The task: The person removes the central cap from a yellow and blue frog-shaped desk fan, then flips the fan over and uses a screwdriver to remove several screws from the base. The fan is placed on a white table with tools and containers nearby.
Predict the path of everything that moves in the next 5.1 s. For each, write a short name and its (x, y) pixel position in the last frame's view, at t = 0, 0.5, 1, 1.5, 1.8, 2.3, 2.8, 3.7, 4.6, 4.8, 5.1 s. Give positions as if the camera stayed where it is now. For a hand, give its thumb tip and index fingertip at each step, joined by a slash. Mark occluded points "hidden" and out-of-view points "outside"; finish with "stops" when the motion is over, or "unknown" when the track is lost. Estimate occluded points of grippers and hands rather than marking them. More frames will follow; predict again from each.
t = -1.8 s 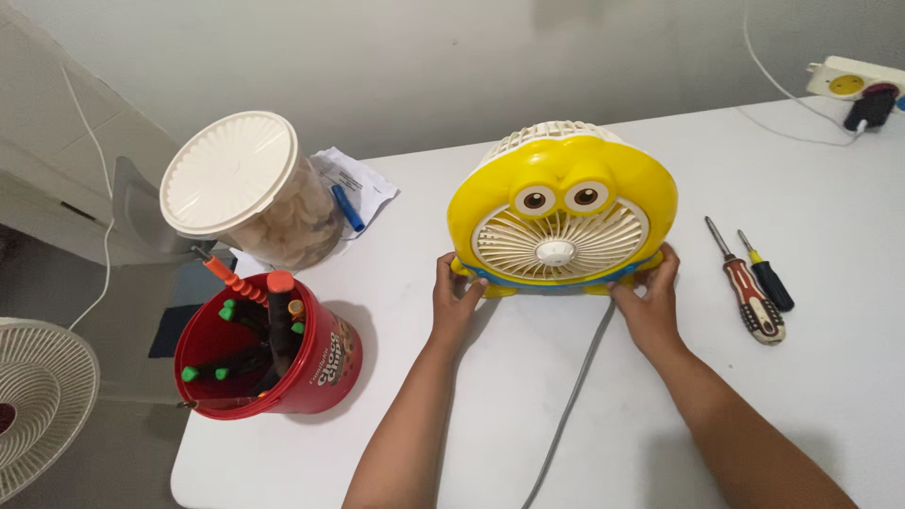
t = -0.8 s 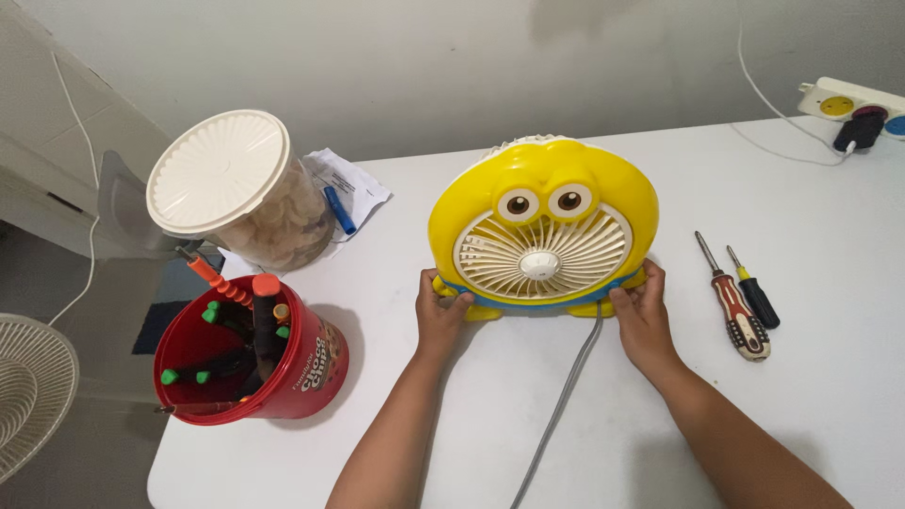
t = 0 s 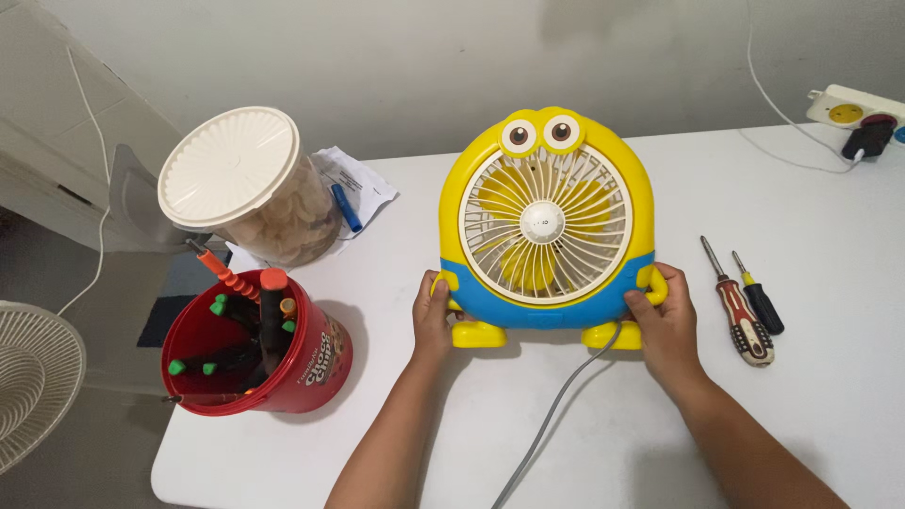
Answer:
yellow and blue frog-shaped desk fan: (546, 233) (545, 250) (549, 262) (549, 262) (549, 262) (556, 260) (546, 262) (545, 338) stops
round white fan cap: (542, 222) (539, 220) (548, 237) (548, 237) (548, 237) (548, 237) (548, 237) (548, 237) (536, 306) stops
gray fan power cord: (553, 411) (553, 411) (553, 411) (609, 452) (646, 437) (598, 466) (540, 500) stops
left hand: (441, 276)/(454, 286) (443, 275)/(455, 291) (385, 333)/(364, 315) (583, 486)/(592, 456) (618, 483)/(629, 444) outside/(502, 495) (447, 465)/(445, 440) (546, 349)/(541, 278) (535, 326)/(529, 285) (535, 324)/(527, 284) (534, 324)/(531, 291)
right hand: (628, 289)/(638, 270) (630, 288)/(632, 277) (666, 291)/(687, 258) (600, 376)/(607, 365) (651, 388)/(659, 353) (623, 364)/(621, 327) (622, 367)/(620, 328) (622, 427)/(621, 411) (551, 323)/(545, 283) stops

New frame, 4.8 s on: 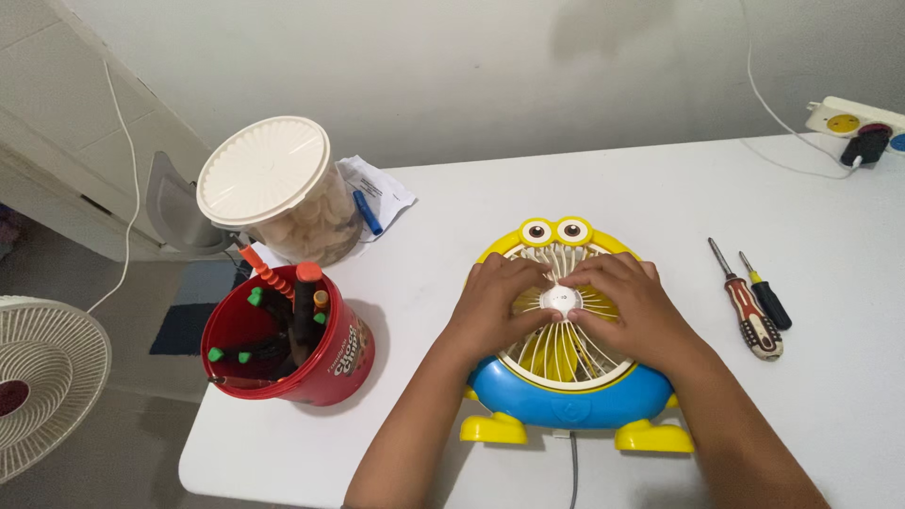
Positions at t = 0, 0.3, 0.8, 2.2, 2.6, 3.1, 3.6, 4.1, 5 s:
right hand: (570, 320)/(566, 283) (567, 319)/(566, 287) (568, 322)/(567, 289) (552, 323)/(576, 295) (565, 323)/(564, 287) (564, 323)/(573, 296) (558, 326)/(576, 299) (557, 323)/(578, 300) (568, 327)/(548, 289)

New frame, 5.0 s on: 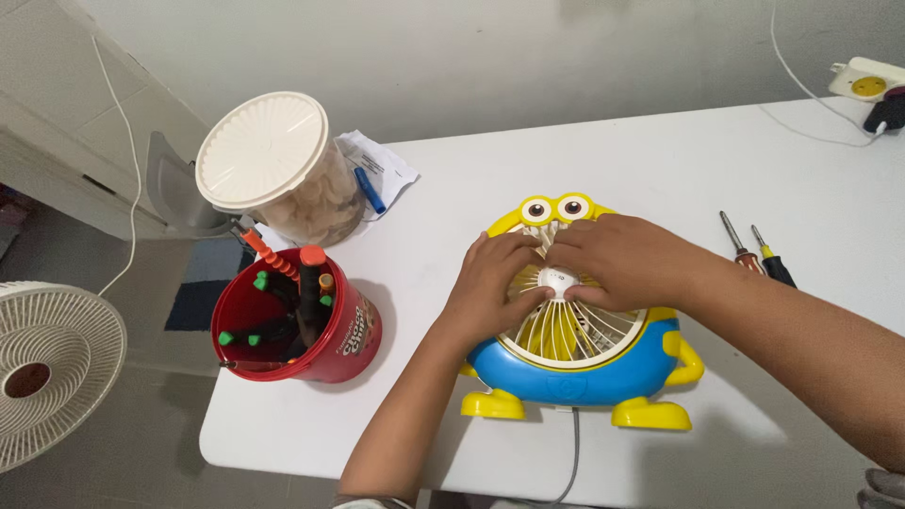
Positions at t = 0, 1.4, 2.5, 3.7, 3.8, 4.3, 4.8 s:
left hand: (548, 296)/(542, 265) (544, 285)/(544, 275) (548, 286)/(543, 276) (548, 285)/(548, 273) (549, 286)/(549, 274) (556, 308)/(552, 275) (552, 305)/(554, 281)
right hand: (568, 302)/(547, 265) (579, 305)/(589, 286) (588, 297)/(593, 288) (592, 295)/(598, 291) (591, 295)/(597, 291) (585, 308)/(583, 279) (580, 308)/(574, 285)

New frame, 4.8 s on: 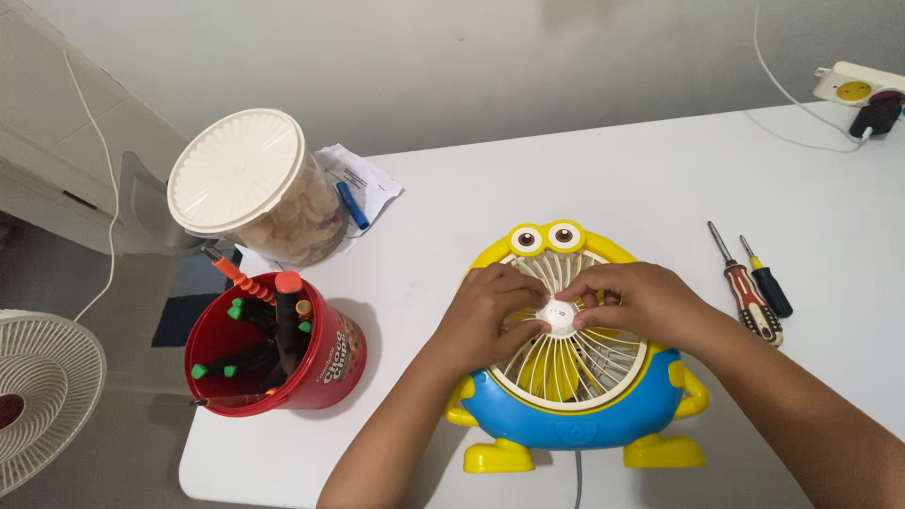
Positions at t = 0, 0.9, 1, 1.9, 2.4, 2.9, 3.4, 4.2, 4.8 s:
left hand: (542, 331)/(544, 306) (537, 331)/(548, 304) (539, 330)/(542, 297) (534, 371)/(510, 268) (539, 362)/(508, 263) (535, 353)/(502, 261) (545, 348)/(545, 304) (548, 354)/(552, 307) (550, 351)/(554, 307)
right hand: (571, 331)/(565, 306) (574, 342)/(583, 315) (563, 334)/(551, 297) (540, 346)/(571, 310) (538, 331)/(578, 314) (554, 330)/(578, 309) (559, 341)/(580, 322) (565, 344)/(571, 315) (565, 343)/(569, 311)

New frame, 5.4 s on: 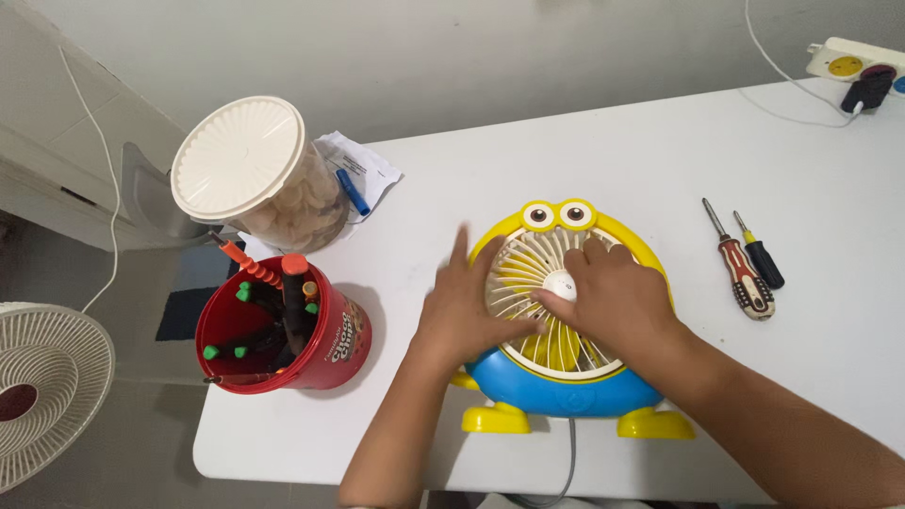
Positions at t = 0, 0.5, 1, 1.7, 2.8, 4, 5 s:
left hand: (535, 335)/(497, 238) (533, 349)/(500, 248) (531, 350)/(505, 246) (536, 345)/(497, 244) (540, 347)/(555, 258) (539, 349)/(545, 272) (539, 349)/(559, 261)
right hand: (538, 296)/(577, 269) (543, 296)/(582, 283) (555, 316)/(561, 285) (542, 314)/(557, 283) (547, 306)/(571, 258) (556, 305)/(552, 266) (551, 308)/(564, 254)

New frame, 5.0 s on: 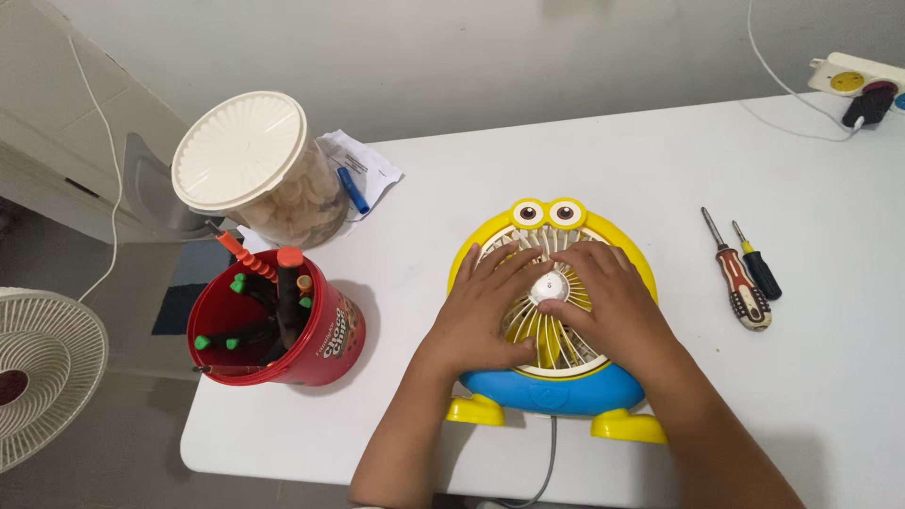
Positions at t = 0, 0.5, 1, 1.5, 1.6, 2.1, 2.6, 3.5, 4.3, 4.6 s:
left hand: (529, 349)/(551, 263) (528, 350)/(543, 264) (528, 347)/(542, 267) (527, 349)/(548, 265) (528, 347)/(542, 266) (531, 348)/(547, 265) (530, 348)/(547, 264) (529, 349)/(534, 273) (527, 351)/(547, 267) (530, 346)/(536, 268)

